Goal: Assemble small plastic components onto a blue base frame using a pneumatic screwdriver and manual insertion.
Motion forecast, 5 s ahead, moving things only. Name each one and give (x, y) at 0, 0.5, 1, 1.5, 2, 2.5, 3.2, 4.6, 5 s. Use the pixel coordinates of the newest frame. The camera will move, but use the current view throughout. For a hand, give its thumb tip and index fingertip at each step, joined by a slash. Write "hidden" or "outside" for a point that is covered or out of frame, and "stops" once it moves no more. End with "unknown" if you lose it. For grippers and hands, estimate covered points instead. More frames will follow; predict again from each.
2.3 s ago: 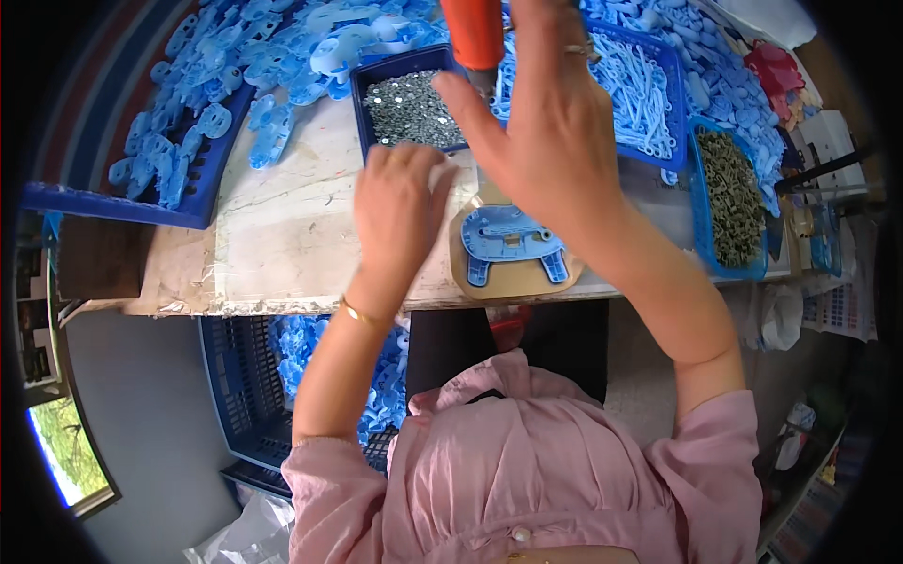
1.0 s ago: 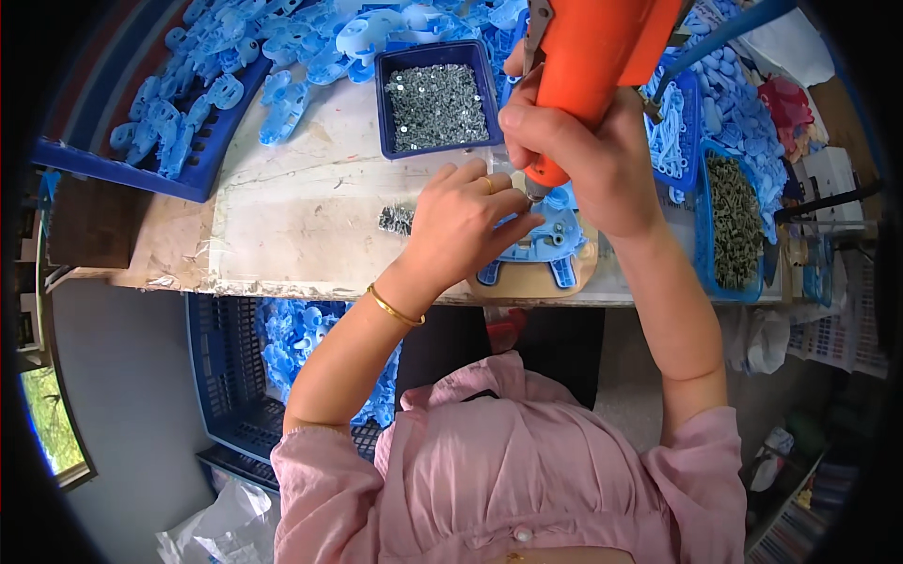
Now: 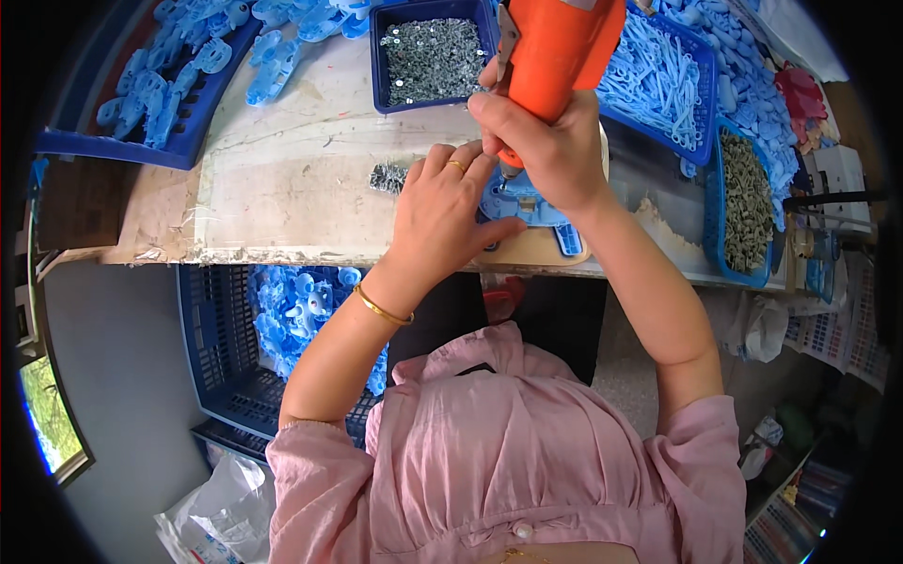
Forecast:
orange power screwdriver: (553, 59) (549, 56) outside stops
black pneumatic screwdriver with blue hose: hidden (640, 16) (640, 16) (672, 104) (650, 110) (635, 121) hidden hidden hidden
blue cat-shaped base frame: (528, 202) (528, 202) (528, 202) (528, 202) (528, 202) (564, 189) (272, 342) hidden hidden
blue plastic leg piece: hidden hidden hidden hidden hidden hidden hidden (575, 195) (543, 189)
left hand: (510, 228)/(493, 149) (512, 225)/(493, 146) (532, 243)/(539, 209) (543, 233)/(549, 213) (545, 231)/(546, 215) (543, 233)/(543, 219) (255, 357)/(232, 308) (542, 249)/(567, 213) (515, 241)/(536, 206)

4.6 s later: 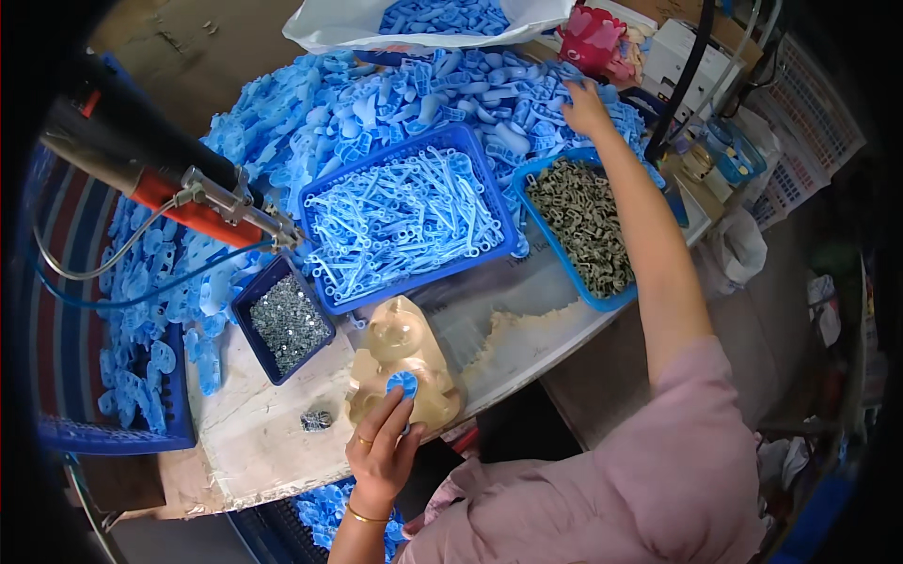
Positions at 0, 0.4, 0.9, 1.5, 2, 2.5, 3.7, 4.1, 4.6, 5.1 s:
blue cat-shaped base frame: hidden hidden hidden (218, 288) (218, 288) (179, 282) (388, 380) (391, 366) stops
blue plastic leg piece: (402, 385) (386, 390) (389, 400) (367, 417) (373, 431) stops
blue plastic leg piece: hidden hidden hidden (434, 315) (437, 390) (440, 385) hidden hidden (438, 404) (438, 404)
left hand: (420, 423)/(407, 399) (404, 425)/(392, 401) (403, 433)/(394, 410) (395, 444)/(381, 422) (272, 356)/(248, 339) (182, 311)/(176, 309) (392, 433)/(352, 391) (393, 421)/(365, 380) (393, 419)/(372, 386) (379, 366)/(406, 359)
right hand: (567, 100)/(569, 84) (555, 129)/(557, 125) (529, 95)/(534, 82) (432, 294)/(422, 289) (429, 375)/(415, 365) (423, 367)/(415, 362) (429, 405)/(394, 400) (426, 399)/(402, 396) (426, 224)/(430, 218) (420, 405)/(407, 402)

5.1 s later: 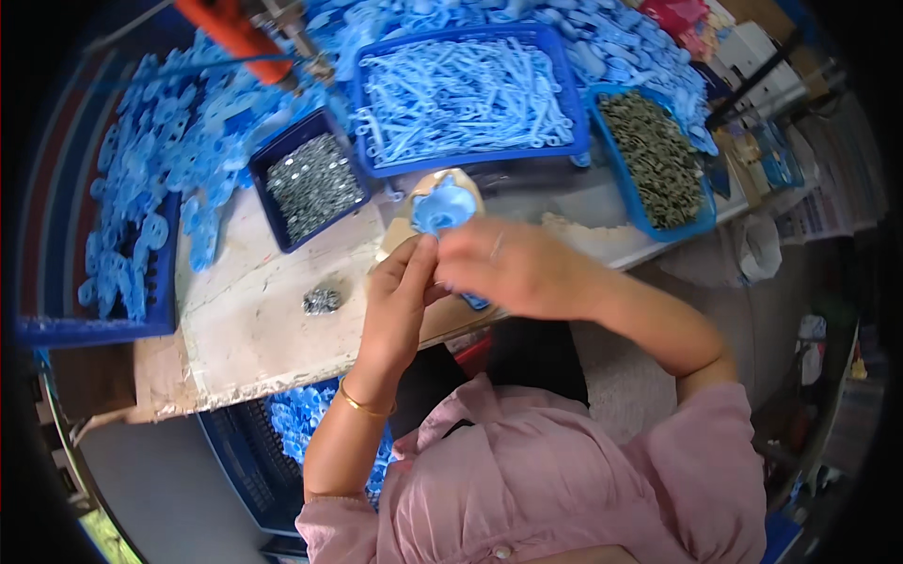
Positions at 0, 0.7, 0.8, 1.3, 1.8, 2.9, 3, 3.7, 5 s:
orange power screwdriver: (236, 34) (236, 34) (236, 34) (236, 34) (236, 34) (236, 34) (236, 34) (236, 34) (337, 95)
thin blue rod with ring end: hidden (448, 264) (448, 268) (466, 277) (465, 282) (425, 272) (425, 271) (407, 280) (407, 280)
small metal spring: hidden hidden hidden (470, 256) (464, 273) (451, 259) (449, 259) hidden (453, 266)
left hand: (424, 235)/(451, 237) (446, 273)/(461, 263) (446, 278)/(456, 264) (471, 277)/(462, 277) (470, 289)/(455, 278) (415, 285)/(401, 266) (415, 285)/(401, 267) (358, 245)/(346, 241) (324, 199)/(317, 197)
right hand: (464, 288)/(450, 282) (621, 133)/(626, 133) (641, 124)/(643, 126) (477, 254)/(471, 248) (474, 262)/(471, 264) (463, 263)/(455, 247) (466, 267)/(459, 252) (253, 155)/(254, 68) (277, 173)/(275, 131)

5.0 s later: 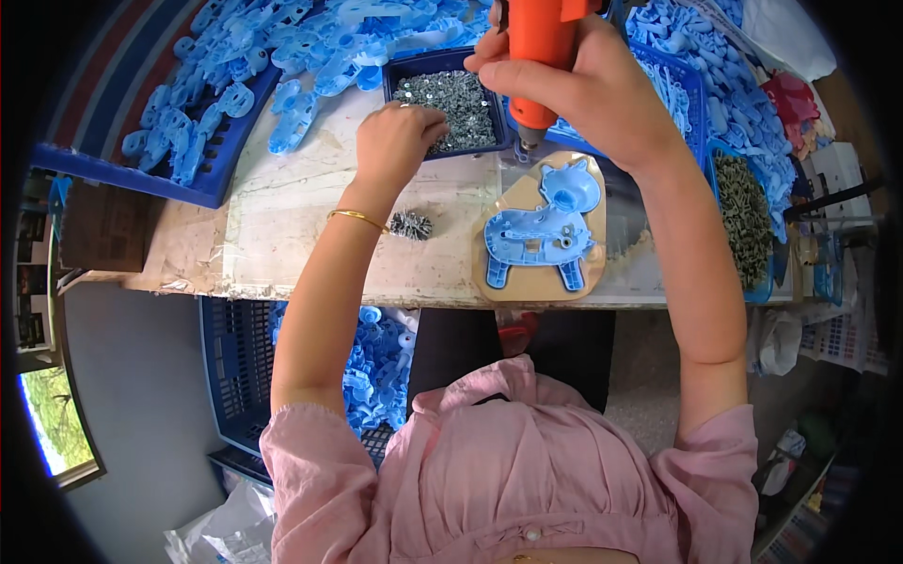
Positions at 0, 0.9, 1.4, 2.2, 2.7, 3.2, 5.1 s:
orange power screwdriver: (543, 42) (578, 76) (589, 83) (554, 116) (555, 114) outside outside
left hand: (448, 131)/(440, 127) (539, 217)/(523, 205) (538, 226)/(525, 213) (523, 262)/(505, 194) (526, 262)/(504, 197) (540, 287)/(548, 260) (356, 358)/(347, 323)
right hand: (490, 76)/(496, 39) (499, 89)/(508, 64) (507, 95)/(511, 71) (481, 156)/(486, 141) (480, 159)/(487, 144) unknown

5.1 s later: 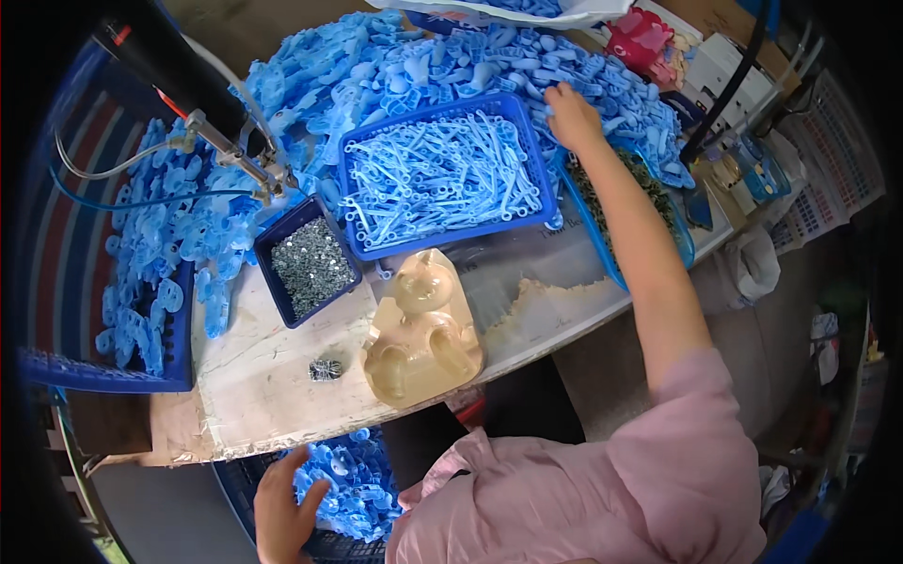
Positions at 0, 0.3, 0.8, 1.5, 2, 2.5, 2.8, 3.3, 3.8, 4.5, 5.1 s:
blue cat-shaped base frame: hidden hidden hidden hidden (225, 252) (248, 264) (366, 322) (424, 322) (424, 324) (424, 316) (424, 316)
blue plastic leg piece: hidden (500, 209) (428, 348) (387, 360) (388, 382) (388, 382) (388, 382) (388, 382) (388, 382) (388, 382) hidden
blue plastic leg piece: hidden hidden hidden (447, 340) (451, 347) (458, 360) stops
left hand: (319, 486)/(303, 462) (435, 377)/(401, 309) (432, 361)/(427, 335) (409, 391)/(404, 371) (257, 273)/(244, 249) (234, 322)/(234, 308) (343, 368)/(320, 325) (410, 385)/(366, 330) (405, 384)/(373, 332) (397, 381)/(366, 337) (405, 376)/(387, 338)
right hand: (548, 113)/(548, 94) (503, 201)/(494, 183) (483, 89)/(473, 78) (467, 355)/(458, 343) (472, 369)/(463, 356) (426, 370)/(412, 345) (376, 384)/(352, 352) (443, 363)/(416, 349) (444, 364)/(416, 351) (428, 303)/(415, 289) (478, 151)/(481, 159)

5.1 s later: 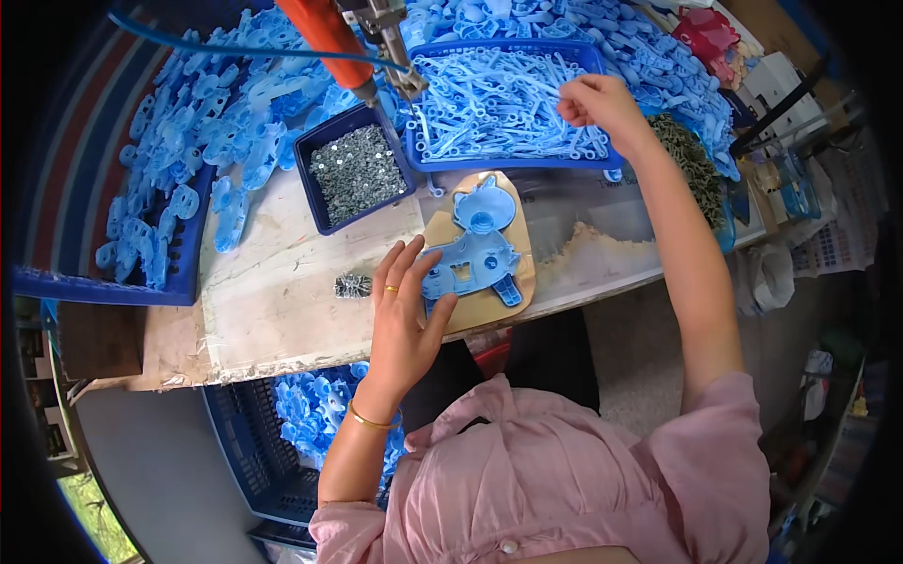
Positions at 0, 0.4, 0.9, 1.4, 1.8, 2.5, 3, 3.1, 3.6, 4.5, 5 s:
thin blue rod with ring end: hidden (493, 247) (475, 254) (474, 265) (469, 282) (476, 279) (481, 278) (481, 275) (480, 285) (466, 261) (462, 262)
small metal spring: hidden hidden hidden (589, 171) (502, 243) (492, 267) (494, 271) (493, 270) (490, 271) (494, 252) hidden
left hand: (449, 299)/(438, 254) (486, 244)/(490, 224) (484, 259)/(498, 242) (482, 268)/(498, 254) (489, 277)/(475, 276) (485, 279)/(462, 275) (486, 289)/(474, 275) (487, 286)/(473, 271) (478, 291)/(472, 283) (450, 274)/(436, 257) (445, 271)/(438, 271)
right hand: (557, 88)/(557, 98) (523, 271)/(524, 258) (655, 128)/(659, 123) (600, 160)/(586, 155) (508, 247)/(503, 244) (493, 261)/(502, 267) (492, 270)/(499, 279) (494, 267)/(501, 275) (488, 278)/(491, 271) (495, 253)/(493, 239) (479, 256)/(468, 243)

